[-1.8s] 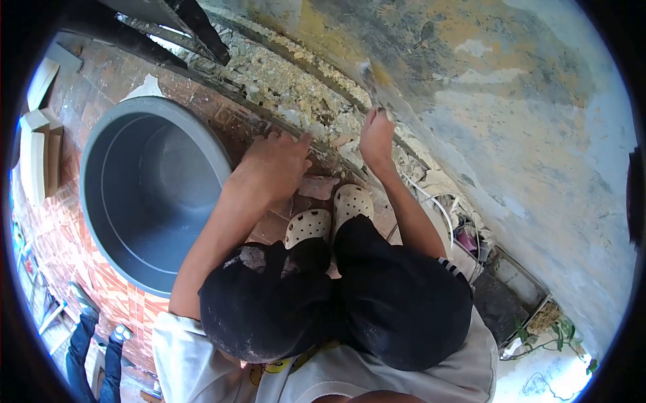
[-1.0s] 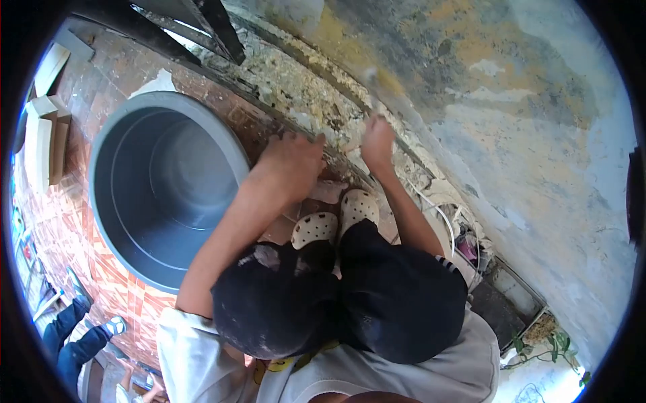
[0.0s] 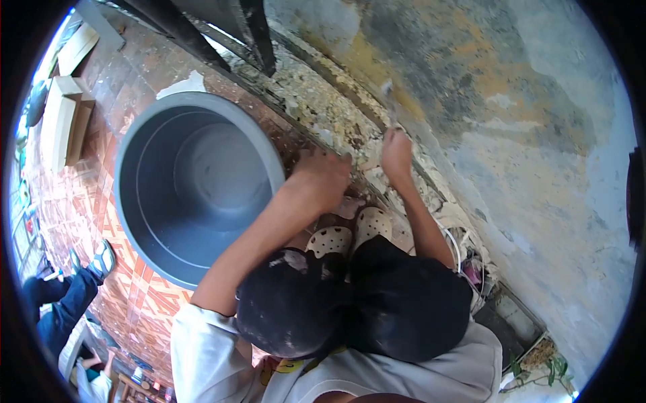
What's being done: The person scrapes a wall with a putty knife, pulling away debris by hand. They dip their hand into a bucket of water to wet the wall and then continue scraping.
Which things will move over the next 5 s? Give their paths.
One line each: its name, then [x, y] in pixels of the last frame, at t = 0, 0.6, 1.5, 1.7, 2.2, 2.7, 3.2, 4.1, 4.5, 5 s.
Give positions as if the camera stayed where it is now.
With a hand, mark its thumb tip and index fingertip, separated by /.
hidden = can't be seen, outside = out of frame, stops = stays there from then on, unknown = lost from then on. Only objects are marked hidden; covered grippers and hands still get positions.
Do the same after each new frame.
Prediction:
metal putty knife with dark handle: [392, 115] [382, 139] [419, 95] [381, 53] [370, 55] [347, 72] [353, 74] [346, 80] [356, 85] [437, 136]
left hand: [342, 180]/[341, 155] [331, 187]/[334, 169] [332, 189]/[336, 170] [333, 192]/[339, 166] [331, 195]/[338, 165] [336, 195]/[341, 169] [332, 202]/[340, 173] [337, 204]/[341, 175] [336, 200]/[339, 174] [351, 184]/[354, 160]
right hand: [386, 120]/[385, 134] [381, 157]/[381, 147] [416, 74]/[423, 74] [370, 29]/[380, 27] [377, 24]/[384, 58] [343, 58]/[351, 75] [352, 57]/[357, 70] [337, 67]/[345, 81] [345, 65]/[345, 71] [426, 128]/[423, 139]

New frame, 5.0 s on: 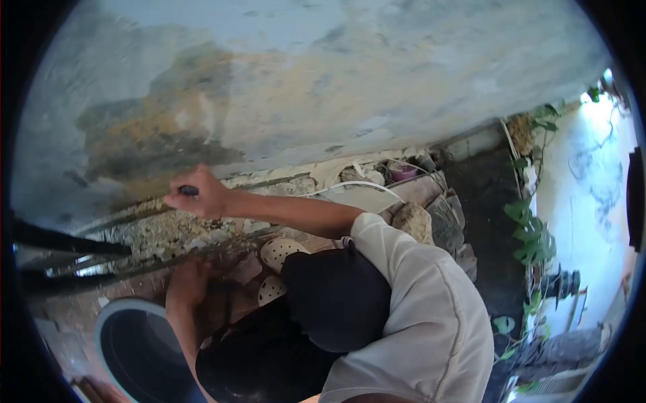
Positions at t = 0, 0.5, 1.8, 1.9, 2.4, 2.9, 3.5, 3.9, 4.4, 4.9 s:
metal putty knife with dark handle: [184, 190] [181, 184] [172, 205] [164, 208] [171, 212] [194, 216] [186, 216] [180, 214] [177, 209] [175, 203]
right hand: [169, 200]/[184, 201] [166, 186]/[183, 198] [174, 193]/[189, 204] [164, 193]/[180, 207] [161, 199]/[175, 209] [176, 212]/[183, 214] [172, 217]/[179, 218] [165, 212]/[177, 215] [167, 206]/[180, 210] [167, 200]/[174, 204]

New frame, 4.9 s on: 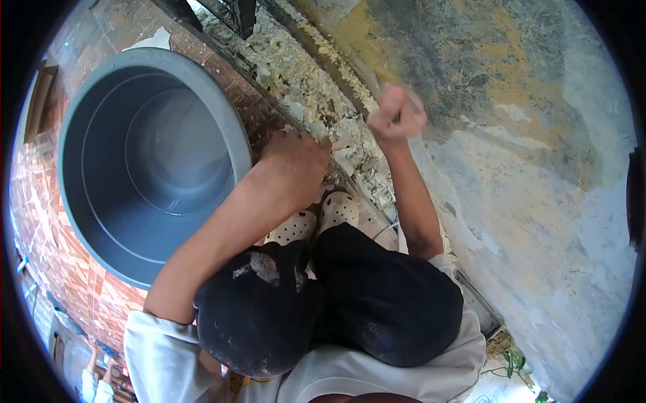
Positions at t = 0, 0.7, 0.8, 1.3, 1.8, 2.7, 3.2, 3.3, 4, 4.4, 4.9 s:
metal putty knife with dark handle: [387, 99] [380, 93] [382, 88] [383, 187] [363, 194] [392, 139] [381, 121] [376, 106] [364, 117] [371, 125] [368, 114]
left hand: [319, 175]/[318, 147] [315, 179]/[318, 151] [316, 173]/[318, 145] [362, 183]/[372, 162] [346, 188]/[355, 185] [326, 174]/[329, 143] [319, 171]/[323, 139] [319, 172]/[322, 141] [319, 169]/[322, 142] stops
right hand: [388, 87]/[381, 96] [394, 82]/[382, 96] [399, 74]/[386, 90] [408, 237]/[395, 205] [360, 216]/[361, 199] [391, 156]/[392, 157] [375, 130]/[376, 139] [372, 116]/[373, 125] [354, 125]/[355, 131] [373, 125]/[364, 142] [369, 119]/[359, 135]

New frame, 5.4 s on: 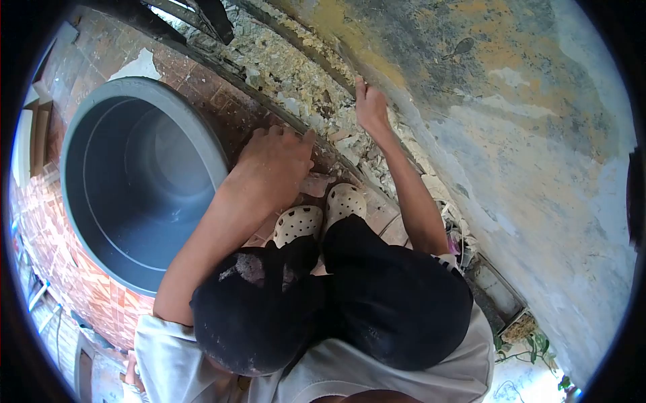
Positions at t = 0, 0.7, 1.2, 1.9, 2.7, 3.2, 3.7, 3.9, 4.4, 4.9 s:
metal putty knife with dark handle: [356, 76] [366, 103] [367, 95] [357, 81] [364, 89] [352, 77] [355, 94] [355, 77] [438, 169] [534, 360]
left hand: [306, 169]/[305, 138] [301, 166]/[302, 137] [303, 166]/[303, 137] [301, 166]/[300, 139] [309, 162]/[310, 131] [312, 158]/[317, 125] [313, 160]/[319, 126] [313, 159]/[317, 126] [329, 165]/[333, 131] unknown
right hand: [361, 81]/[363, 104] [365, 109]/[360, 128] [369, 100]/[367, 123] [360, 88]/[356, 110] [364, 94]/[361, 117] [353, 82]/[347, 109] [353, 99]/[349, 122] [355, 84]/[358, 108] [435, 176]/[423, 180] [524, 375]/[516, 354]

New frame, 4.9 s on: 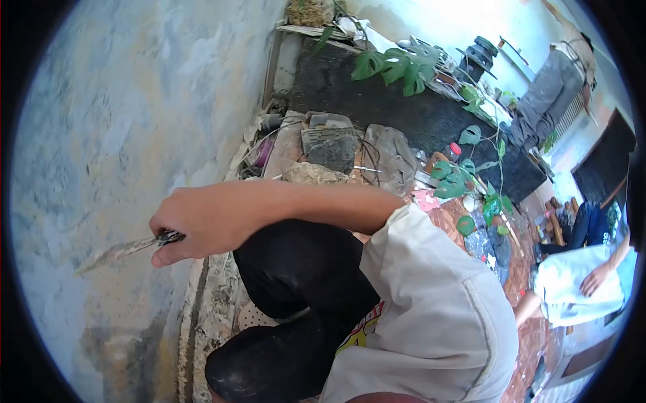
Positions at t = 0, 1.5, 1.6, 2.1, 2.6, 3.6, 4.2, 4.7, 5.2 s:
metal putty knife with dark handle: [146, 243] [137, 165] [136, 165] [134, 165] [135, 161] [131, 165] [145, 358] [163, 363] [176, 361]
right hand: [156, 266]/[176, 243] [139, 186]/[162, 203] [139, 186]/[159, 204] [138, 184]/[159, 204] [138, 181]/[156, 201] [131, 176]/[154, 203] [156, 355]/[148, 348] [167, 363]/[168, 357] [181, 355]/[177, 350]

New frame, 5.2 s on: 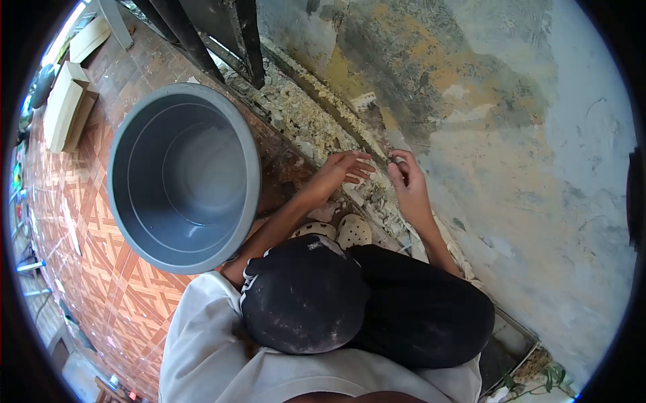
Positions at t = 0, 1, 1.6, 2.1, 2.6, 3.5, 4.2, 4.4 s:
metal putty knife with dark handle: [384, 144] [392, 145] [390, 155] [390, 153] [391, 158] [388, 155] [391, 164] [392, 157]
left hand: [357, 149]/[371, 158] [374, 134]/[387, 140] [383, 141]/[392, 149] [383, 139]/[394, 146] [385, 145]/[392, 151] [385, 147]/[391, 152] [387, 153]/[393, 161] [387, 148]/[393, 156]
right hand: [391, 164]/[393, 157] [393, 154]/[389, 155] [389, 167]/[382, 169] [390, 163]/[383, 164] [388, 171]/[385, 168] [388, 163]/[387, 164] [389, 176]/[385, 177] [391, 166]/[389, 167]

